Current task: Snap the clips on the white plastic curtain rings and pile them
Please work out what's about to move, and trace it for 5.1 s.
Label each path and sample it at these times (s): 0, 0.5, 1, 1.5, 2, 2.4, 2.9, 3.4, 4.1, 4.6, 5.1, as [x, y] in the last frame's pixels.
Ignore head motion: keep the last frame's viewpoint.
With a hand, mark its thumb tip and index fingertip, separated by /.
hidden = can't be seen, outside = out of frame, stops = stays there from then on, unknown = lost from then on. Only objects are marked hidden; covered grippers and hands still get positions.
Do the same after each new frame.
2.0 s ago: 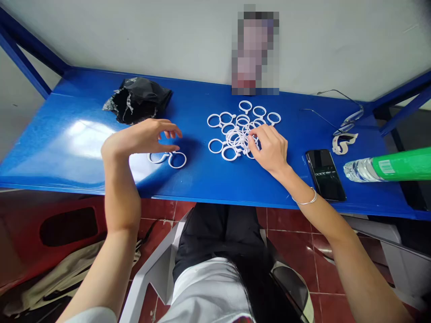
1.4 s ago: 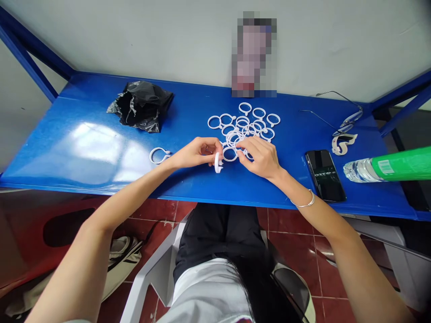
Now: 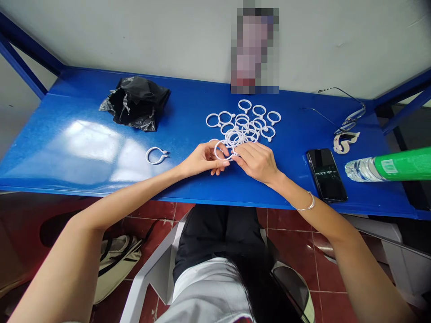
left hand: [232, 164]/[226, 156] [229, 166]/[230, 142] [228, 162]/[229, 137] [229, 163]/[225, 142] stops

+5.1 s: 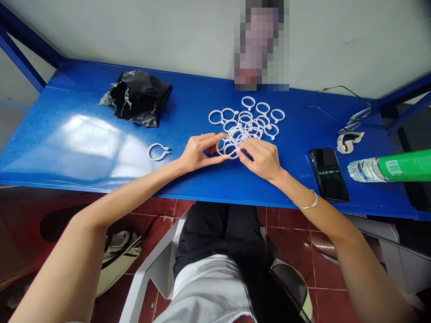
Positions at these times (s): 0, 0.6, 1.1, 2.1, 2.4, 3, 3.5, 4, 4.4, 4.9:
white plastic curtain ring: [156, 152] [156, 152] [156, 152] [156, 157] [165, 154] [224, 166] [220, 165] [228, 149] stops
left hand: [230, 159]/[231, 138] [230, 160]/[231, 140] [230, 158]/[230, 138] [170, 153]/[166, 147] [178, 146]/[179, 146] [230, 154]/[227, 148] [231, 152]/[229, 148] [232, 168]/[235, 138] [231, 162]/[232, 139] [230, 160]/[233, 141]
right hand: [236, 150]/[236, 150] [237, 150]/[238, 152] [237, 149]/[237, 149] [250, 135]/[249, 134] [250, 136]/[247, 135] [234, 160]/[225, 160] [231, 161]/[225, 165] [240, 151]/[231, 155] [239, 151]/[232, 153] [235, 150]/[237, 145]

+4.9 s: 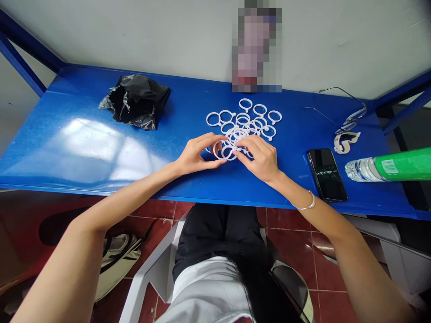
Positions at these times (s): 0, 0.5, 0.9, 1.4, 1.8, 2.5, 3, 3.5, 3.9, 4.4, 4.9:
left hand: [227, 162]/[230, 142] [227, 164]/[228, 143] [227, 162]/[227, 141] [227, 162]/[228, 143] [227, 164]/[227, 143] [227, 164]/[228, 142] [227, 161]/[227, 139] [227, 161]/[226, 141] [228, 162]/[226, 143] [227, 153]/[226, 134] [221, 146]/[219, 129]
right hand: [233, 151]/[234, 147] [234, 151]/[234, 150] [234, 152]/[234, 149] [233, 151]/[233, 150] [234, 152]/[235, 152] [234, 151]/[236, 154] [235, 152]/[235, 154] [235, 152]/[236, 155] [235, 153]/[236, 157] [238, 147]/[236, 148] [248, 137]/[242, 135]

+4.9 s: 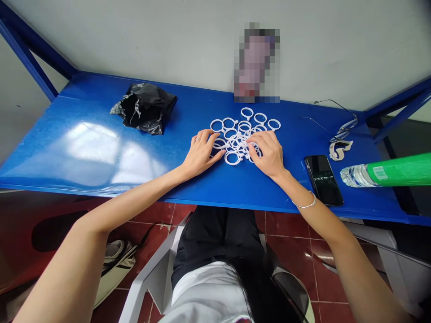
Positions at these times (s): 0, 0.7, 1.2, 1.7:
pile of white curtain rings: [242, 138] [246, 140] [274, 138] [277, 144]
left hand: [224, 152]/[222, 135] [226, 152]/[231, 136] [219, 146]/[220, 145] [220, 145]/[221, 145]
right hand: [250, 144]/[244, 142] [240, 151]/[236, 138] [264, 138]/[265, 135] [241, 150]/[239, 134]

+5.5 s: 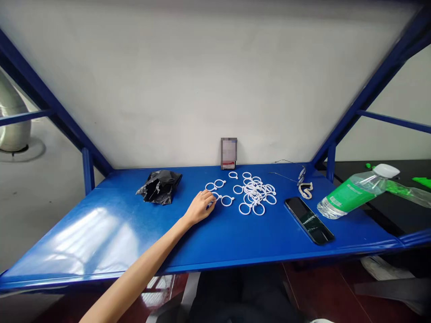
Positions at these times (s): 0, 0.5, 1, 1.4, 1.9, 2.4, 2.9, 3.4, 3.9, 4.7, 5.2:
white plastic curtain ring: [210, 187] [210, 187] [233, 151] [233, 140] [239, 142] [200, 162] [199, 180] [210, 169] stops
white plastic curtain ring: [219, 183] [219, 183] [219, 183] [219, 183] [219, 183] [219, 183] [233, 180] [236, 160] [241, 154] [230, 156] [201, 180]
white plastic curtain ring: [211, 197] [213, 195] [206, 205] [206, 205] [206, 205] [206, 205] [206, 205] [206, 205] [206, 205] [206, 205] [202, 208]
left hand: [216, 200]/[215, 203] [215, 198]/[216, 200] [229, 145]/[226, 156] [237, 133]/[236, 147] [243, 141]/[235, 158] [204, 164]/[201, 168] [200, 184]/[200, 185] [240, 159]/[237, 166] [244, 152]/[240, 167] [228, 158]/[220, 168] [204, 182]/[202, 182]

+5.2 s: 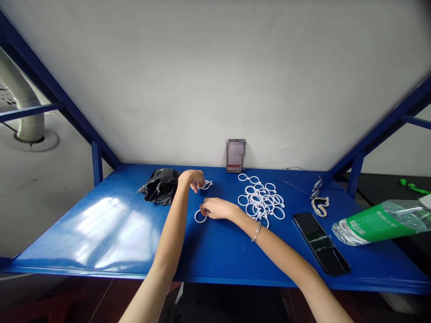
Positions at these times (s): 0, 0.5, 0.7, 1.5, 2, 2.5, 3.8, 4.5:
white plastic curtain ring: [201, 215] [234, 168] [242, 163] [243, 160] [245, 161] [242, 161] [207, 184] [208, 184]
white plastic curtain ring: [243, 177] [243, 177] [243, 177] [243, 177] [243, 177] [243, 177] [242, 177] [237, 167]
left hand: [206, 185]/[203, 185] [238, 168]/[232, 175] [246, 163]/[244, 175] [244, 156]/[237, 168] [245, 161]/[237, 171] [244, 158]/[233, 171] [217, 178]/[214, 180] [242, 163]/[235, 174]
right hand: [209, 213]/[205, 217] [231, 168]/[234, 170] [246, 155]/[242, 166] [248, 154]/[254, 167] [251, 154]/[256, 168] [244, 152]/[244, 169] [247, 179]/[244, 181] [240, 166]/[237, 167]

